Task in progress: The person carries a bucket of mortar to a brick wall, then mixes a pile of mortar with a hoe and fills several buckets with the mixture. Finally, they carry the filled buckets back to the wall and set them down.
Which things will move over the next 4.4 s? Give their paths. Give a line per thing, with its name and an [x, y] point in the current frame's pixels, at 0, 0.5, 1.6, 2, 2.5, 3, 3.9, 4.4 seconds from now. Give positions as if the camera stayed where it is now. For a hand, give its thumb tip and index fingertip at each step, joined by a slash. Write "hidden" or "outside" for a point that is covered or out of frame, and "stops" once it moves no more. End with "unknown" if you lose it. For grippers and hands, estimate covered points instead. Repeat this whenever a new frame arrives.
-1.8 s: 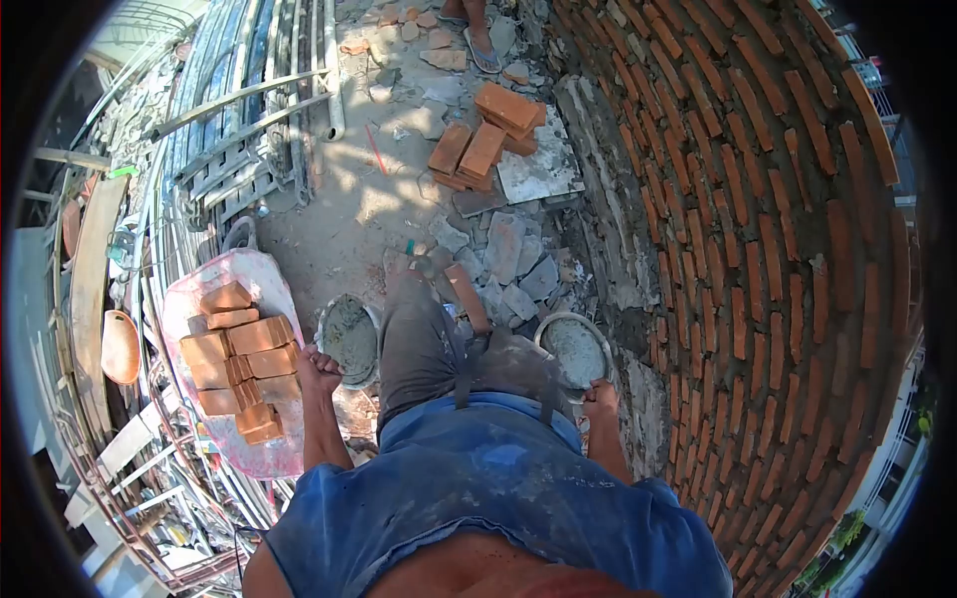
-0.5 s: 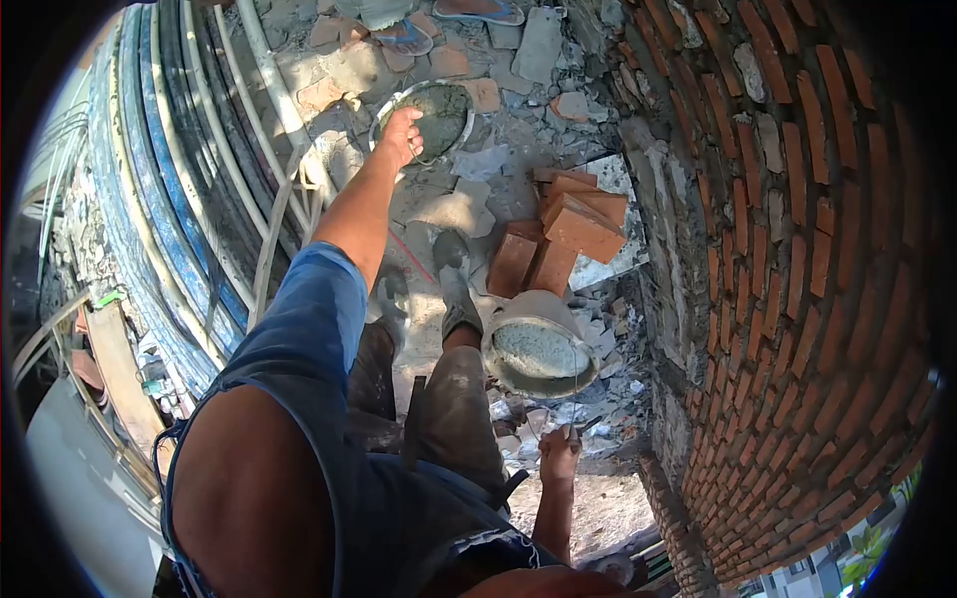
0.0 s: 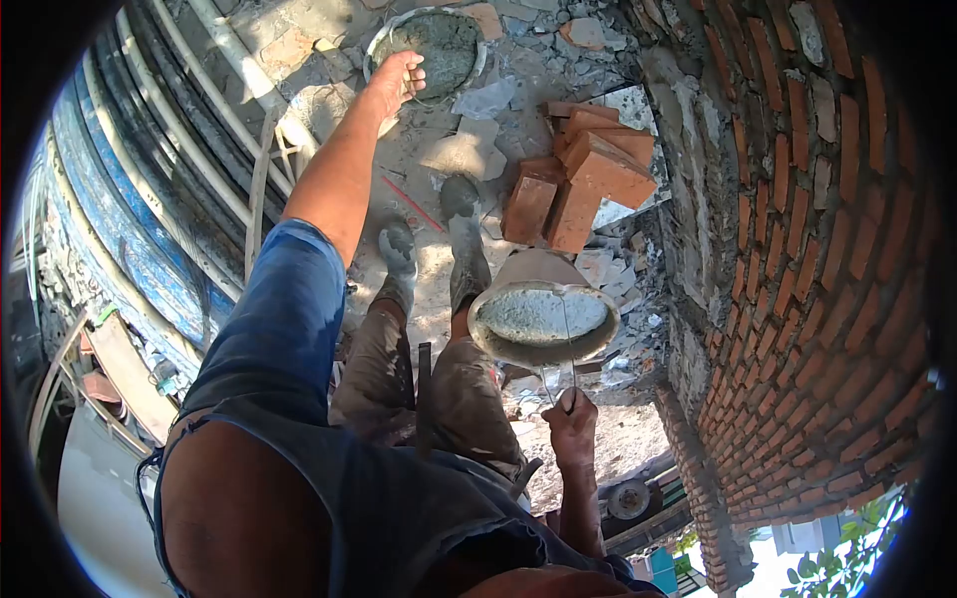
bucket of smooth grey mortar: [541, 314] [480, 227] [446, 175] [459, 175] stops
left hand: [418, 52]/[418, 58] [360, 94]/[365, 94] [167, 305]/[150, 314] [163, 311]/[161, 313] [209, 383]/[203, 364] [359, 541]/[351, 529] [336, 526]/[330, 513] [310, 545]/[304, 538]
right hand: [550, 407]/[568, 412] [483, 327]/[490, 323] [359, 160]/[367, 124] [312, 287]/[323, 287] [318, 402]/[327, 399] [292, 536]/[285, 527] [322, 566]/[312, 552] [560, 445]/[569, 429]

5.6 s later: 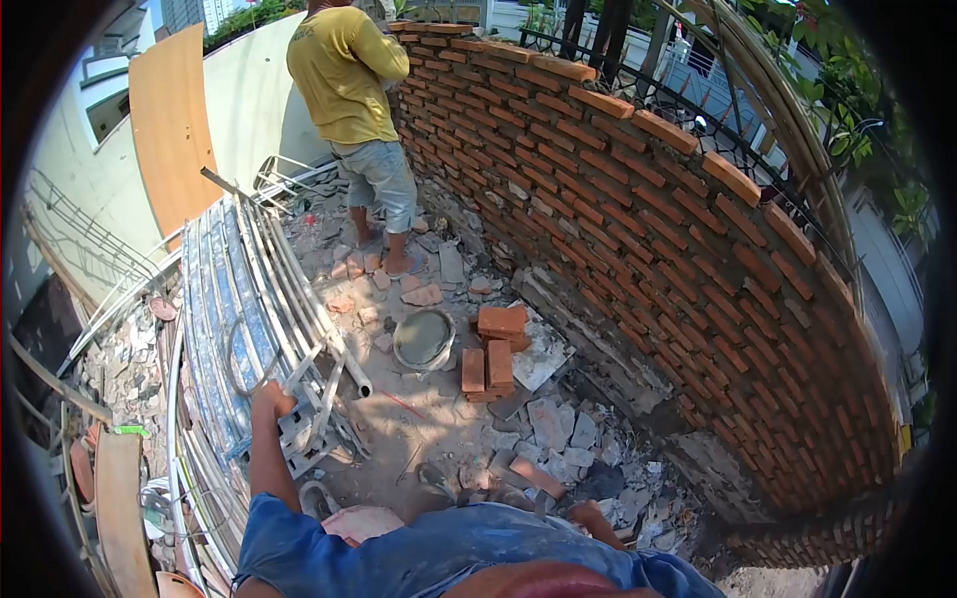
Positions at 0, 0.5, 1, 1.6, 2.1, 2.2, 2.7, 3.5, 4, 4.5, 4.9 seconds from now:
right hand: [570, 516]/[571, 513] [574, 498]/[572, 500] [576, 519]/[575, 522] [576, 518]/[575, 518] [580, 518]/[577, 520] [580, 519]/[577, 522] [583, 525]/[582, 526] [576, 528]/[574, 530] [555, 544]/[559, 542] [554, 557]/[554, 556] [553, 563]/[553, 563]

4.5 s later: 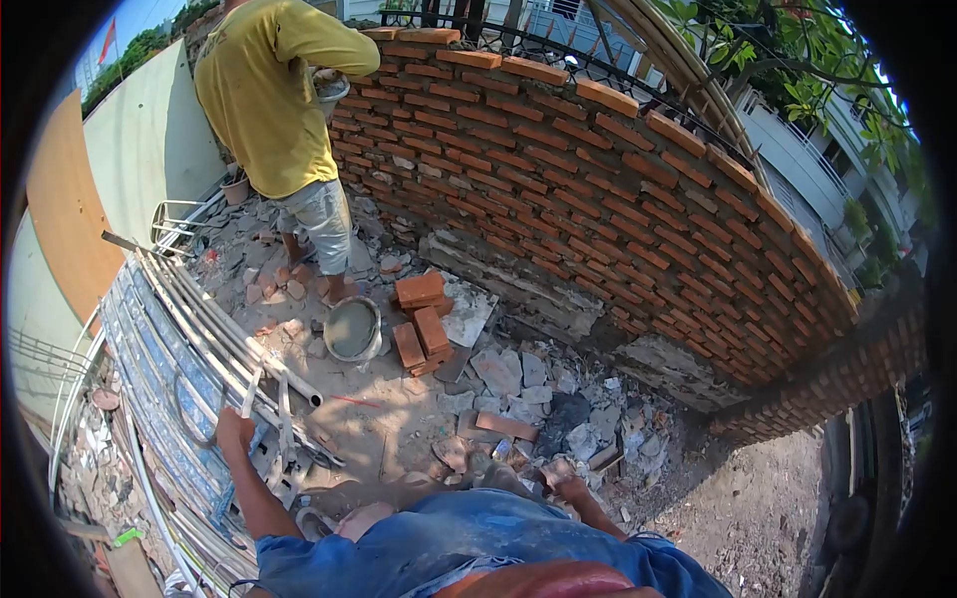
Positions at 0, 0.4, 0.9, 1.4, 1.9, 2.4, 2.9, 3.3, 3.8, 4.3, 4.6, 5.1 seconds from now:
left hand: [240, 419]/[238, 417] [240, 420]/[235, 412] [239, 420]/[234, 413] [262, 409]/[249, 396] [529, 534]/[529, 529] [553, 531]/[549, 530] [465, 501]/[456, 498] [311, 482]/[297, 473] [240, 420]/[229, 418] [236, 413]/[227, 417] [239, 420]/[238, 426] [240, 420]/[238, 424]
right hand: [554, 489]/[554, 488] [556, 493]/[556, 494] [561, 489]/[561, 489] [583, 513]/[581, 515] [564, 561]/[562, 566] [567, 560]/[566, 562] [600, 510]/[598, 507] [588, 473]/[583, 475] [579, 516]/[580, 514] [563, 504]/[561, 505] [570, 511]/[569, 510] [569, 489]/[565, 495]

